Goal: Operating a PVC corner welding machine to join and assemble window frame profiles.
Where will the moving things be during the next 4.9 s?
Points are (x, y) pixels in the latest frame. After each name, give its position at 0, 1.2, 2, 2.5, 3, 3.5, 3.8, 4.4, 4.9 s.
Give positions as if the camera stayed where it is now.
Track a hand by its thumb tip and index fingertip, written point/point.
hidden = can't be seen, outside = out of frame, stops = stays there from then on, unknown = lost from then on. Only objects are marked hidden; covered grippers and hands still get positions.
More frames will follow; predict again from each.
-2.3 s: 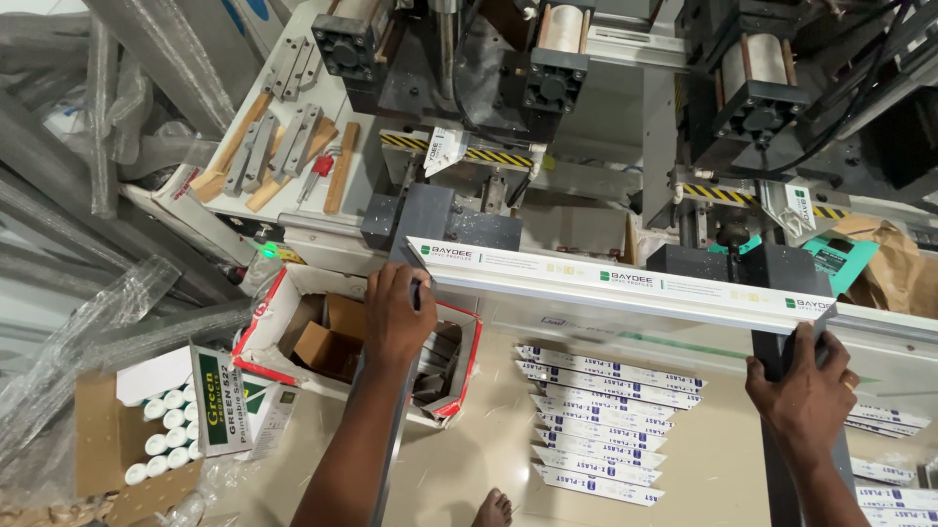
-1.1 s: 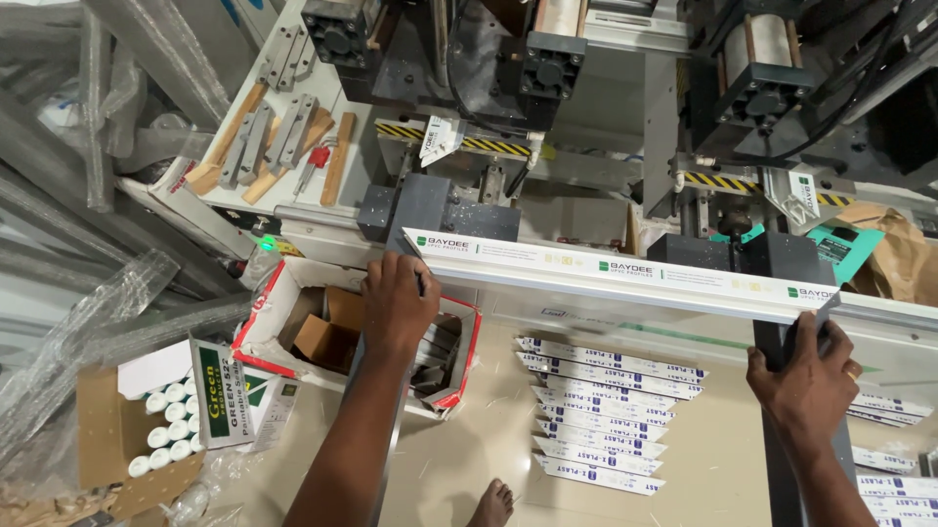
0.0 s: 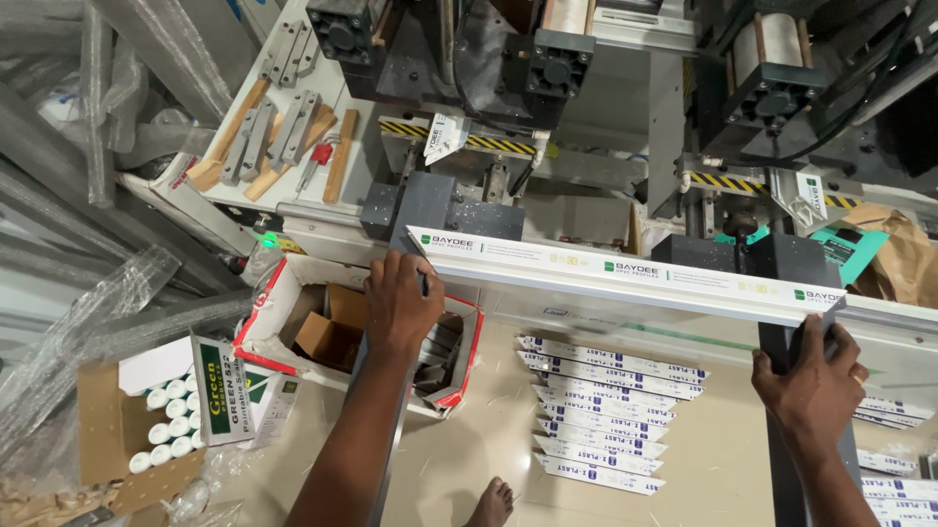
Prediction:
left hand: (432, 278)/(423, 271) (430, 278)/(418, 274) (407, 266)/(405, 258) (413, 262)/(398, 260) (442, 265)/(408, 232) (448, 268)/(405, 229) (448, 267)/(406, 232) (442, 267)/(414, 242) (417, 276)/(429, 258)
right hand: (758, 359)/(812, 323) (757, 359)/(829, 304) (758, 359)/(812, 298) stops

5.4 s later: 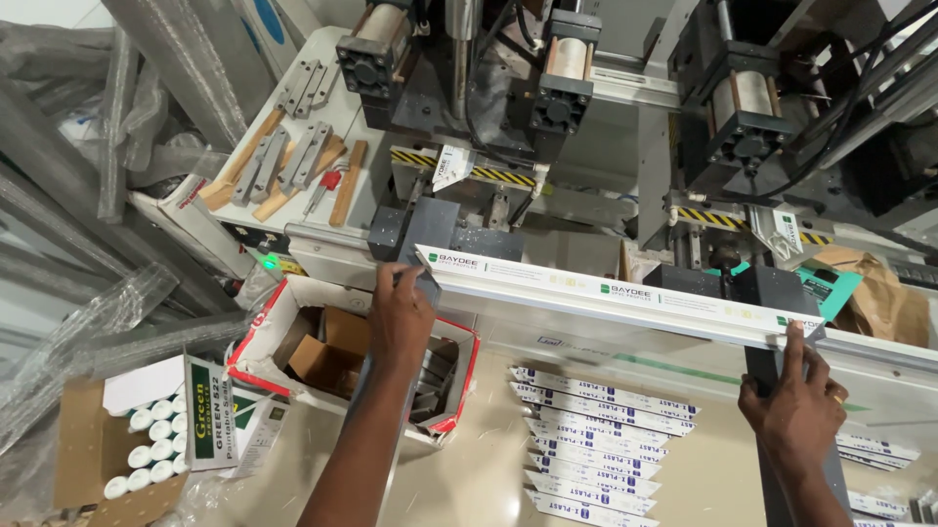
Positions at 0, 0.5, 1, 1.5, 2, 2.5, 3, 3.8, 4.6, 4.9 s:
dark grey mitred PVC profile: (388, 400) (386, 400) (393, 376) (395, 372) stops
dark grey mitred PVC profile: (796, 438) (797, 441) (793, 475) (795, 477) stops
left hand: (417, 291)/(422, 273) (420, 289)/(424, 275) (422, 287)/(411, 260) (421, 289)/(419, 246) stops
right hand: (745, 386)/(796, 325) (743, 383)/(794, 324) (741, 384)/(812, 332) (740, 384)/(810, 332) (739, 384)/(810, 335) (739, 382)/(813, 338) (751, 376)/(786, 345) (753, 372)/(791, 338) stops

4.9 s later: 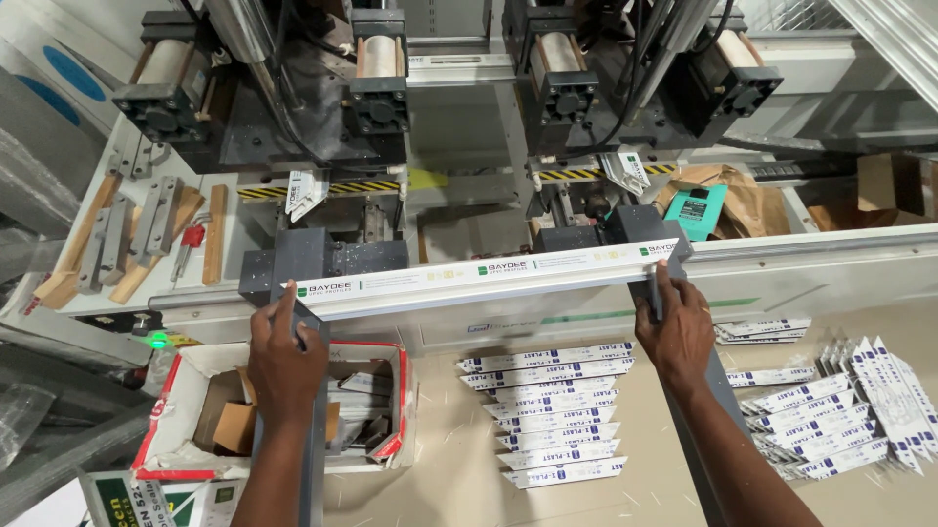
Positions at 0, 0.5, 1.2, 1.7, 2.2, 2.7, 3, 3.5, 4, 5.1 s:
dark grey mitred PVC profile: (296, 417) (297, 417) (294, 434) (295, 442) (296, 438) (293, 428) stops
dark grey mitred PVC profile: (699, 386) (699, 387) (700, 373) (696, 362) (695, 365) (693, 375) stops
right hand: (642, 305)/(664, 263) (640, 306)/(663, 262) (664, 294)/(678, 294) (665, 298)/(676, 271) (665, 301)/(664, 283) stops

